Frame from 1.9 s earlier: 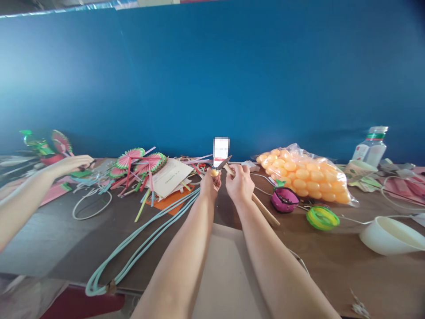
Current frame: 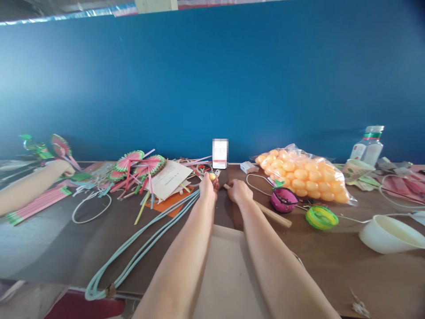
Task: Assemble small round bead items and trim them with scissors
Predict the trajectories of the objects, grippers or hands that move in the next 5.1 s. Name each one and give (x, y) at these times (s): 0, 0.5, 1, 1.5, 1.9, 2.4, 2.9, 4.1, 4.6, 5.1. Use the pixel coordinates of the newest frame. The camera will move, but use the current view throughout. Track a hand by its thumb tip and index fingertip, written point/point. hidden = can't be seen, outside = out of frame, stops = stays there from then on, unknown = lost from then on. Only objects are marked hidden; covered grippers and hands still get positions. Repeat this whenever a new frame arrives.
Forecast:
wooden-handled hammer: (259, 207) (267, 212) stops
small round orange bead item: (212, 176) (218, 175) (220, 173) (221, 172) (221, 173) (221, 173) (221, 173) (220, 176) stops
left hand: (206, 172)/(212, 174) (214, 169)/(219, 171) (216, 167)/(222, 169) (217, 167)/(223, 169) (216, 167)/(223, 169) (217, 166)/(223, 169) (217, 165)/(222, 171) (216, 169)/(222, 174) stops
right hand: (230, 190)/(228, 186) (224, 173)/(223, 171) (224, 171)/(224, 170) (223, 170)/(224, 170) (222, 170)/(224, 170) (223, 170)/(223, 170) (223, 171)/(223, 172) (221, 175)/(221, 175) stops

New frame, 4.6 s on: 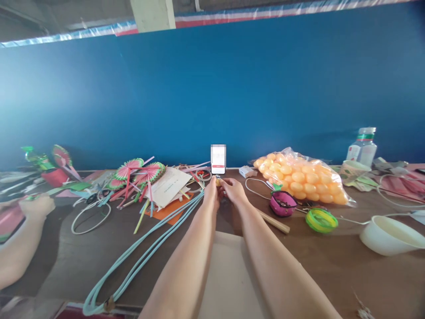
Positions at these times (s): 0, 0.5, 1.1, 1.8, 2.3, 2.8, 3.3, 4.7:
wooden-handled hammer: (263, 215) (263, 215) (263, 215) (263, 215) (263, 215) (263, 215) (266, 217) (252, 204)
small round orange bead item: (218, 183) (218, 182) (218, 183) (218, 182) (218, 180) (218, 180) (214, 181) (209, 182)
left hand: (214, 175)/(220, 180) (213, 176)/(219, 180) (213, 177)/(218, 181) (213, 175)/(219, 180) (214, 172)/(219, 176) (213, 172)/(219, 178) (208, 176)/(214, 179) (203, 177)/(209, 180)
right hand: (219, 181)/(220, 182) (218, 181)/(219, 182) (220, 181)/(218, 182) (218, 181)/(219, 180) (222, 175)/(221, 178) (218, 176)/(220, 178) (227, 188)/(230, 187) (227, 181)/(225, 174)

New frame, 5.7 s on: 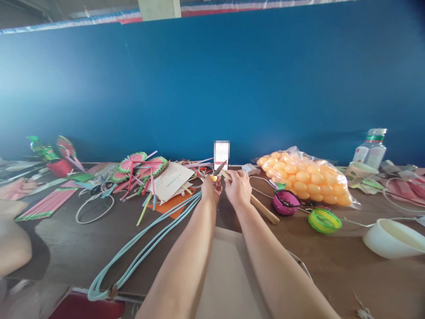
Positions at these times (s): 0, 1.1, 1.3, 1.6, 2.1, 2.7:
wooden-handled hammer: (256, 201) (258, 204) (258, 206) (266, 217) stops
small round orange bead item: (214, 178) (210, 179) (211, 179) (215, 178) (221, 178) (222, 176)
left hand: (206, 175)/(212, 176) (205, 175)/(209, 176) (205, 175)/(210, 177) (209, 174)/(215, 176) (217, 172)/(221, 175) (219, 171)/(223, 174)
right hand: (229, 179)/(226, 172) (231, 183)/(228, 178) (230, 190)/(226, 188) (227, 188)/(224, 187) (226, 176)/(223, 176) (226, 174)/(226, 174)

